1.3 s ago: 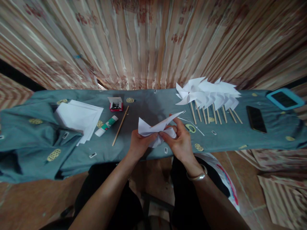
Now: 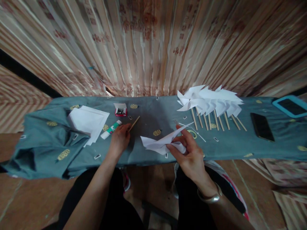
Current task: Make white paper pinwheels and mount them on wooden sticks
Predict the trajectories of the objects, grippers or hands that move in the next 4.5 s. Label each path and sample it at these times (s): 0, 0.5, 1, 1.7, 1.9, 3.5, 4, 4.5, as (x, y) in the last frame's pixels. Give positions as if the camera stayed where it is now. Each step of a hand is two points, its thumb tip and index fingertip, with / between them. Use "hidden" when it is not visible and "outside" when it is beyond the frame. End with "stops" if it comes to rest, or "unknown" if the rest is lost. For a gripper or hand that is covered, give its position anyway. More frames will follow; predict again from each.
white paper pinwheel: (164, 142) (168, 145) (176, 143) (175, 146) (174, 147) hidden (178, 149) hidden
wooden stick: (130, 128) (155, 134) (162, 136) (161, 138) (160, 137) (159, 140) stops
left hand: (128, 133)/(133, 126) (150, 140)/(155, 137) (155, 144)/(162, 141) (153, 145)/(159, 140) (152, 143)/(158, 139) (153, 143)/(158, 143) (153, 144)/(158, 143) (151, 145)/(157, 143)
right hand: (169, 145)/(176, 126) (175, 150)/(179, 133) (183, 146)/(193, 126) (182, 150)/(194, 130) (181, 151)/(192, 131) unknown

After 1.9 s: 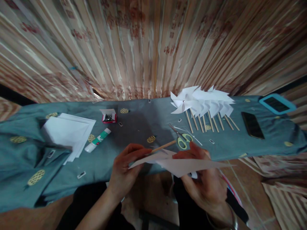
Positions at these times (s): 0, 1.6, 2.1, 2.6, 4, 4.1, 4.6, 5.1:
white paper pinwheel: (171, 162) hidden (176, 167) hidden (150, 163) (148, 163) stops
wooden stick: (153, 151) (152, 156) (152, 156) (151, 155) (143, 205) (141, 216) (141, 224) (140, 219)
left hand: (146, 157)/(152, 152) (147, 159)/(152, 157) (147, 159)/(152, 157) (144, 161)/(151, 158) (145, 193)/(145, 184) (148, 196)/(145, 186) (151, 194)/(147, 187) (149, 195)/(148, 185)

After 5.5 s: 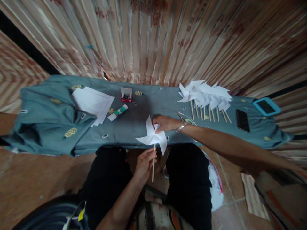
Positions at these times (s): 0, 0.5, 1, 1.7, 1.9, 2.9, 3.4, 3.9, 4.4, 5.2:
white paper pinwheel: (155, 135) (155, 136) (155, 135) (155, 134) (155, 134) (155, 131) (155, 96) (158, 88) (162, 87) (169, 90)
wooden stick: (154, 160) (154, 159) (155, 160) (156, 159) (156, 159) (156, 157) (156, 125) (160, 113) (162, 111) (165, 113)
left hand: (158, 152)/(156, 149) (159, 152)/(156, 149) (160, 152)/(156, 149) (160, 152)/(156, 149) (160, 152)/(156, 149) (161, 151)/(158, 147) (161, 120)/(156, 117) (163, 109)/(159, 107) (165, 114)/(162, 113) (168, 117)/(164, 115)
right hand: (157, 133)/(154, 129) (157, 133)/(155, 129) (157, 134)/(155, 129) (157, 133)/(154, 127) (157, 133)/(154, 128) (156, 129)/(154, 124) (189, 105)/(184, 106) (158, 122)/(158, 126) (162, 119)/(160, 123) (173, 106)/(174, 102)

